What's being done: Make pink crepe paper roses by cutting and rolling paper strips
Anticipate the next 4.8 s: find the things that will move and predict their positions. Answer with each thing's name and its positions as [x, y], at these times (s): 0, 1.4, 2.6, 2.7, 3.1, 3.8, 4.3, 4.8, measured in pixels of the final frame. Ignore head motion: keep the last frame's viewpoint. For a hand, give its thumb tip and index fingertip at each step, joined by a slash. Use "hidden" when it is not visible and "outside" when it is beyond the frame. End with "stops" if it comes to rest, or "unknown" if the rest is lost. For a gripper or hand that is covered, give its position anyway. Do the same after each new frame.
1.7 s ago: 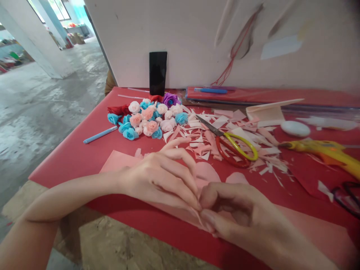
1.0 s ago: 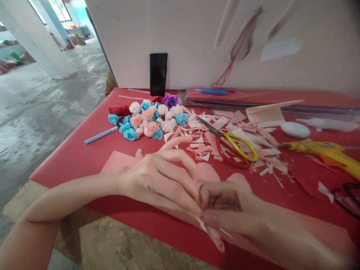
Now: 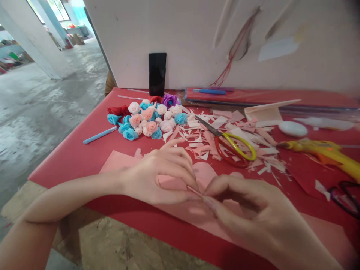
thin wire stem with pink paper-wrapped tip: [198, 194] [227, 227] [225, 235] [225, 235] [222, 235] [219, 221] [215, 215] [214, 216]
left hand: [196, 196]/[196, 196] [196, 203]/[200, 203] [193, 208]/[196, 210] [195, 209]/[196, 211] [196, 206]/[199, 211] [195, 196]/[197, 208] [185, 191]/[191, 202] [188, 194]/[193, 201]
right hand: [200, 191]/[208, 209] [202, 212]/[217, 220] [197, 218]/[210, 225] [198, 218]/[210, 226] [200, 220]/[214, 226] [197, 199]/[205, 210] [196, 204]/[204, 209] [196, 204]/[201, 203]

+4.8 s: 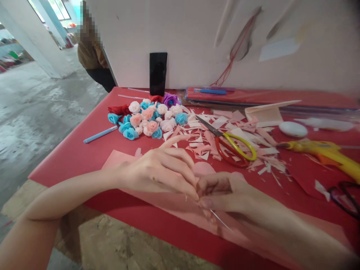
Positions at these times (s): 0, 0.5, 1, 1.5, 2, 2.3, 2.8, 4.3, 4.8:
thin wire stem with pink paper-wrapped tip: [215, 214] [203, 184] [201, 184] [198, 180] [211, 201] [214, 210] [213, 217] [201, 188] [197, 188]
left hand: [189, 193]/[194, 200] [191, 174]/[202, 180] [195, 182]/[197, 182] [195, 176]/[195, 178] [194, 177]/[197, 181] [195, 185]/[199, 191] [193, 190]/[200, 203] [195, 190]/[200, 190] [195, 186]/[197, 190]
right hand: [197, 203]/[202, 202] [198, 195]/[205, 191] [195, 187]/[203, 191] [194, 183]/[200, 190] [195, 189]/[196, 189] [197, 195]/[197, 201] [198, 204]/[199, 208] [193, 190]/[198, 199] [198, 185]/[200, 195]

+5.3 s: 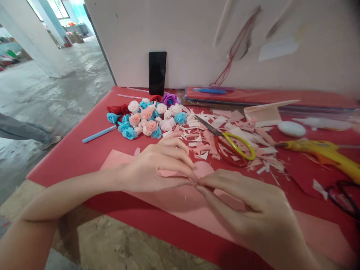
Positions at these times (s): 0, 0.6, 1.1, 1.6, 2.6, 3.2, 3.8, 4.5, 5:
thin wire stem with pink paper-wrapped tip: [196, 183] [212, 209] [206, 216] [212, 213] [220, 212] [221, 214] [209, 209] [212, 212] [210, 208]
pink crepe paper petal: hidden hidden hidden hidden [180, 169] [178, 165] [189, 177] [188, 181] [175, 178]
left hand: [196, 180]/[198, 185] [194, 186]/[197, 191] [198, 193]/[195, 206] [193, 190]/[196, 192] [175, 174]/[180, 171] [176, 162]/[178, 160] [188, 177]/[182, 176] [181, 176]/[185, 189] [178, 184]/[172, 181]
right hand: [207, 181]/[199, 187] [193, 199]/[204, 213] [195, 210]/[196, 217] [193, 196]/[205, 216] [201, 185]/[204, 198] [203, 185]/[205, 196] [203, 189]/[202, 199] [208, 193]/[211, 205] [202, 184]/[201, 196]

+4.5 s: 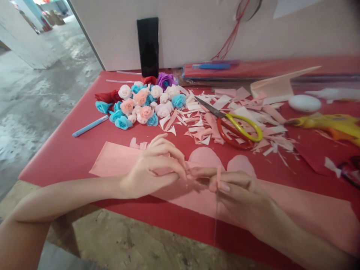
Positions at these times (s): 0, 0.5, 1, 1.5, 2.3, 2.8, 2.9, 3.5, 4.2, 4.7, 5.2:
thin wire stem with pink paper-wrapped tip: [217, 202] [214, 197] [206, 204] [203, 212] [216, 196] [212, 195] [214, 195] [216, 198] [217, 198] [215, 201] [215, 201]
pink crepe paper petal: [189, 170] [174, 167] [188, 178] [188, 183] [218, 162] [212, 168] [213, 167] [215, 167] [216, 167] [210, 170] [212, 171]
left hand: [181, 166]/[186, 179] [178, 174]/[172, 170] [185, 178]/[178, 177] [184, 178]/[181, 178] [216, 159]/[217, 168] [208, 161]/[210, 171] [208, 162]/[212, 170] [212, 164]/[214, 167] [213, 165]/[219, 176] [202, 168]/[212, 181] [217, 173]/[207, 183]
right hand: [212, 182]/[215, 195] [204, 172]/[204, 184] [194, 186]/[191, 191] [188, 191]/[184, 200] [211, 172]/[209, 186] [206, 175]/[212, 190] [207, 173]/[212, 190] [215, 174]/[211, 191] [213, 176]/[213, 197] [206, 176]/[205, 189] [206, 177]/[205, 190]

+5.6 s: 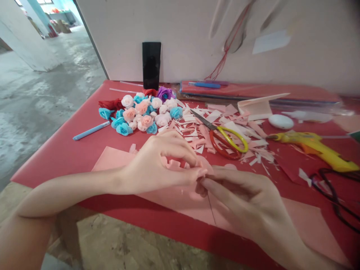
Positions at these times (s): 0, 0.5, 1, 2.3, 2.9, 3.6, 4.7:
thin wire stem with pink paper-wrapped tip: [209, 201] [209, 201] [212, 200] [225, 215] [218, 196] [215, 190] [219, 190]
pink crepe paper petal: [201, 173] [201, 171] [204, 175] [205, 184] [208, 180] [209, 181] [212, 179]
left hand: [206, 171]/[199, 179] [205, 168]/[201, 176] [210, 174]/[204, 185] [200, 176]/[202, 181] [205, 185]/[202, 185] [209, 185]/[206, 183] [210, 170]/[198, 174]
right hand: [199, 182]/[199, 177] [197, 184]/[198, 179] [203, 179]/[201, 196] [204, 193]/[206, 210] [200, 196]/[197, 195] [211, 179]/[207, 204] [208, 184]/[205, 208]

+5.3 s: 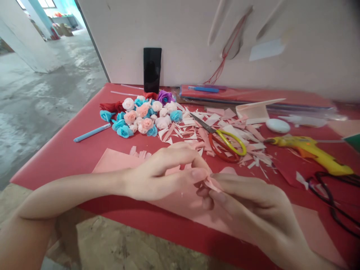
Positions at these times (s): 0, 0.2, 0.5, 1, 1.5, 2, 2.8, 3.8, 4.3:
thin wire stem with pink paper-wrapped tip: [217, 191] [216, 197] [213, 203] [208, 207] [207, 209] [212, 203] [217, 201] [210, 201] [207, 194]
pink crepe paper petal: [211, 184] [210, 191] [207, 199] [203, 204] [202, 204] [208, 200] [211, 195] [204, 198] [203, 191]
left hand: [211, 173]/[208, 190] [207, 180]/[199, 197] [210, 187]/[196, 204] [209, 194]/[195, 211] [210, 197]/[191, 212] [212, 183]/[201, 199] [219, 205]/[215, 195] [212, 201]/[206, 196] [205, 191]/[202, 192]
right hand: [207, 188]/[205, 205] [209, 195]/[216, 219] [204, 201]/[208, 223] [203, 208]/[195, 223] [202, 210]/[198, 225] [204, 199]/[208, 221] [220, 196]/[241, 229] [205, 192]/[226, 226] [218, 197]/[208, 206]

